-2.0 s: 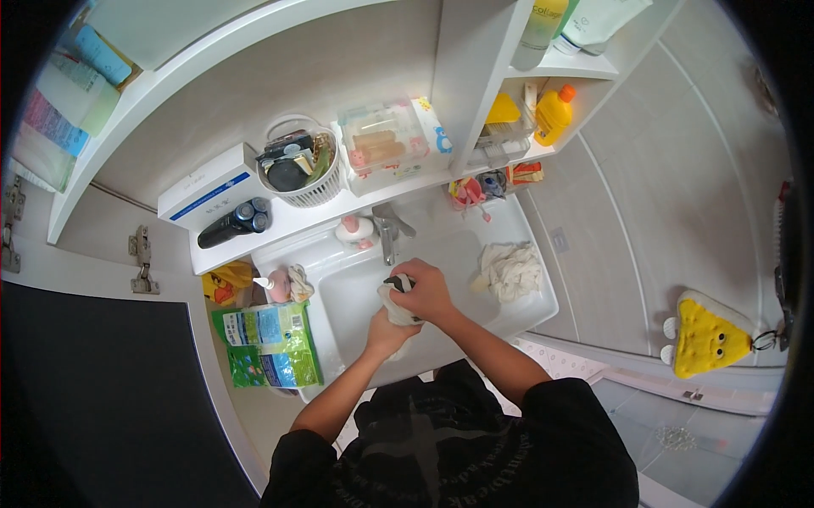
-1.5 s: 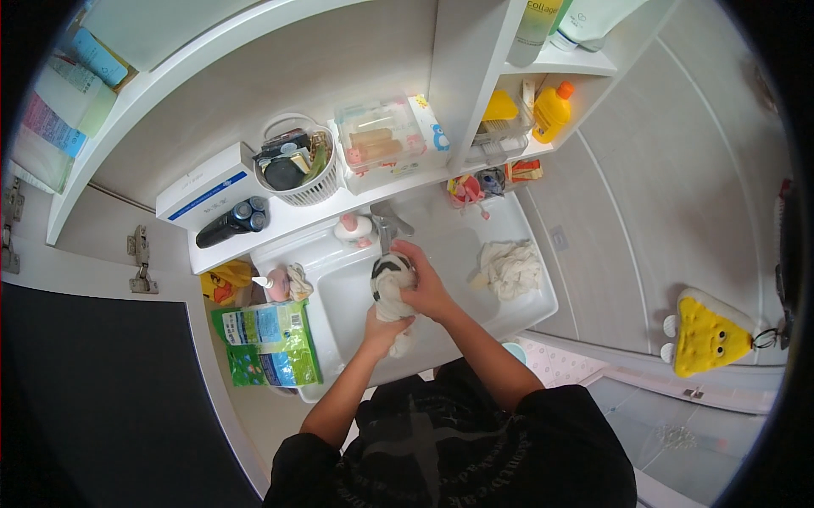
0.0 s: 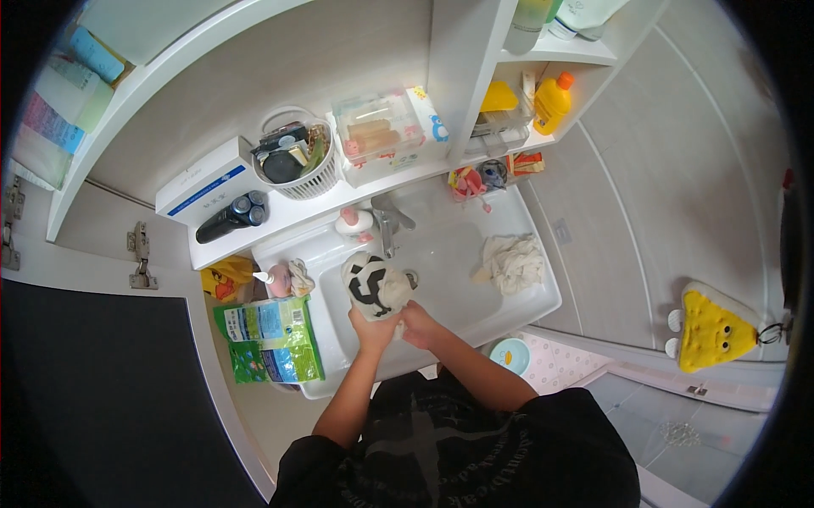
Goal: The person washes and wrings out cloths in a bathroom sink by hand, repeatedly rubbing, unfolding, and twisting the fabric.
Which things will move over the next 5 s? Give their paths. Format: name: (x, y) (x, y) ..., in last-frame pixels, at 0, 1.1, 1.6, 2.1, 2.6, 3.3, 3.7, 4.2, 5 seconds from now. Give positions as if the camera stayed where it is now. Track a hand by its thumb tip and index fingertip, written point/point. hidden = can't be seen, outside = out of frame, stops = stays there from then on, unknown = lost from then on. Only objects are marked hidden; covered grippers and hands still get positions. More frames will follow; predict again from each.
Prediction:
cream cloth with black print: (376, 287) (374, 282) (391, 293) (399, 316) (415, 331) (419, 335) (405, 305) (404, 296) (416, 297)
left hand: (402, 302)/(375, 280) (393, 307)/(380, 279) (409, 324)/(406, 295) (374, 341)/(419, 333) (402, 338)/(429, 363) (417, 384)/(438, 347) (432, 327)/(424, 306) (426, 314)/(415, 309) (413, 318)/(394, 295)
right hand: (390, 302)/(378, 296) (412, 283)/(401, 287) (425, 271)/(408, 264) (465, 269)/(404, 255) (452, 310)/(404, 291) (441, 317)/(410, 289) (388, 296)/(398, 277) (392, 282)/(406, 271) (437, 268)/(441, 271)

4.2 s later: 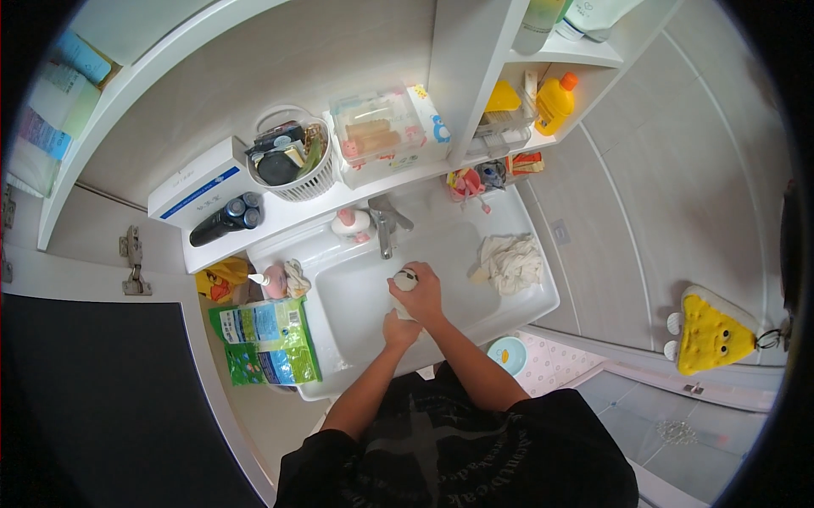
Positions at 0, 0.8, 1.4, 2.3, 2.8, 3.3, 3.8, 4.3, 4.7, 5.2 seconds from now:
cream cloth with black print: (402, 297) (415, 298) (412, 299) (410, 344) (421, 323) (409, 293) (408, 291) (409, 299) (407, 315) (414, 309)
left hand: (424, 315)/(413, 310) (411, 319)/(392, 296) (417, 322)/(386, 278) (377, 358)/(430, 355) (438, 366)/(439, 340) (433, 319)/(413, 305) (428, 316)/(401, 302) (419, 325)/(400, 305) (406, 343)/(404, 319) (412, 339)/(406, 318)
right hand: (390, 283)/(405, 272) (435, 269)/(440, 272) (437, 288)/(439, 285) (454, 293)/(387, 274) (409, 302)/(412, 287) (413, 266)/(420, 261) (415, 263)/(422, 261) (423, 269)/(424, 268) (410, 286)/(408, 288) (425, 274)/(423, 275)

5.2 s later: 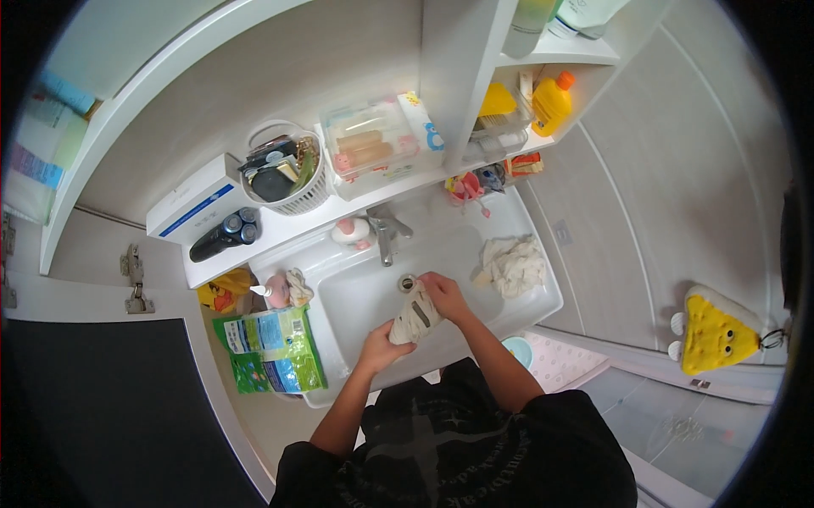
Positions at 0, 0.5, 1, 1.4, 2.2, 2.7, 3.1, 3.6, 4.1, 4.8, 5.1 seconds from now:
cream cloth with black print: (415, 315) (424, 292) (466, 257) (487, 222) (503, 229) stops
plain cream cloth: (514, 265) (515, 257) (536, 286) (522, 332) (497, 317) (409, 326) (379, 333) (371, 337) (377, 315) (393, 321) (393, 325)
left hand: (413, 346)/(407, 324) (423, 325)/(418, 306) (462, 282)/(453, 265) (486, 245)/(472, 233) (444, 303)/(444, 282) (387, 328)/(380, 314) (338, 327)/(347, 314) (337, 315)/(352, 314) (339, 316)/(351, 311) (372, 321)/(354, 292) (372, 304)/(378, 300)
right hand: (424, 280)/(423, 281) (500, 279)/(514, 248) (536, 295)/(546, 282) (531, 338)/(533, 321) (517, 317)/(508, 298) (442, 317)/(425, 297) (434, 301)/(433, 297) (408, 329)/(410, 302) (420, 299)/(420, 292) (430, 283)/(430, 282) (428, 284)/(430, 281)

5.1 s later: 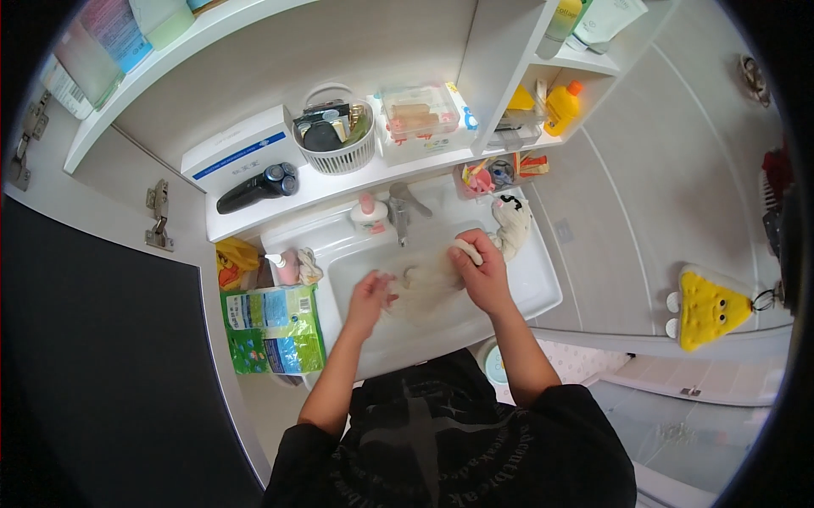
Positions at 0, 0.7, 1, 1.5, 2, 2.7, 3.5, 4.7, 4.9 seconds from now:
plain cream cloth: (426, 281) (431, 274) (440, 252) (410, 267) (413, 269) (424, 273) (390, 274) (439, 283) (428, 280)
left hand: (390, 280)/(395, 278) (410, 301)/(395, 269) (401, 275)/(405, 264) (385, 254)/(404, 252) (387, 258)/(400, 263) (410, 270)/(420, 279) (324, 251)/(340, 252) (411, 292)/(409, 281) (383, 278)/(390, 271)
right hand: (456, 251)/(458, 249) (474, 240)/(477, 237) (504, 216)/(502, 213) (419, 302)/(447, 259) (458, 284)/(455, 284) (455, 264)/(460, 255) (458, 273)/(452, 271) (463, 246)/(458, 248) (489, 235)/(483, 234)

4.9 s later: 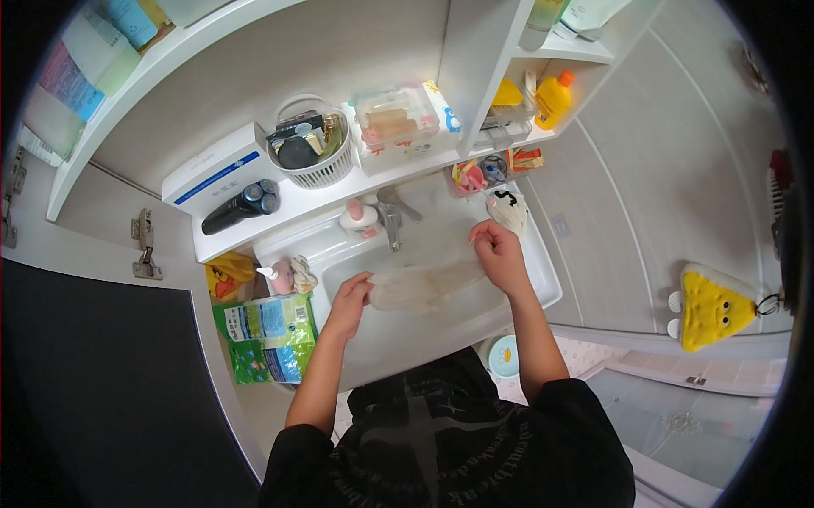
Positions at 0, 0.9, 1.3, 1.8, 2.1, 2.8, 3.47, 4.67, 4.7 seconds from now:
plain cream cloth: (417, 287) (377, 286) (394, 285) (385, 288) (367, 298) (382, 307) (414, 307) (407, 299) (408, 299)
left hand: (372, 287)/(379, 278) (338, 273)/(364, 259) (311, 274)/(318, 265) (356, 267)/(377, 256) (342, 278)/(368, 265) (352, 289)/(348, 284) (396, 292)/(402, 289) (392, 309)/(395, 296) (390, 307)/(394, 292)
right hand: (477, 238)/(471, 237) (414, 282)/(414, 277) (480, 248)/(478, 246) (409, 292)/(411, 274) (389, 299)/(385, 280) (424, 300)/(425, 291) (429, 294)/(435, 298) (431, 294)/(429, 288) (431, 294)/(430, 289)

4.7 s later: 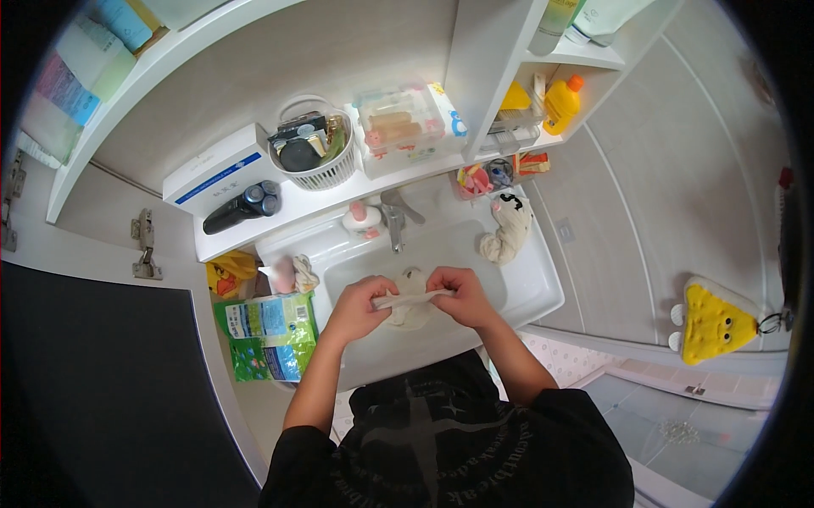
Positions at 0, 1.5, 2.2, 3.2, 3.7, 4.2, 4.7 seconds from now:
plain cream cloth: (410, 302) (422, 290) (379, 301) (392, 300) (378, 316) (379, 292) (386, 298)
left hand: (392, 309)/(397, 295) (411, 296)/(406, 274) (357, 269)/(368, 287) (354, 282)/(372, 287) (344, 282)/(372, 273) (295, 274)/(309, 255) (352, 290)/(338, 257)
right hand: (433, 299)/(432, 293) (458, 286)/(456, 281) (405, 296)/(409, 281) (461, 252)/(457, 241) (397, 315)/(390, 300) (482, 264)/(474, 262) (445, 286)/(444, 284)

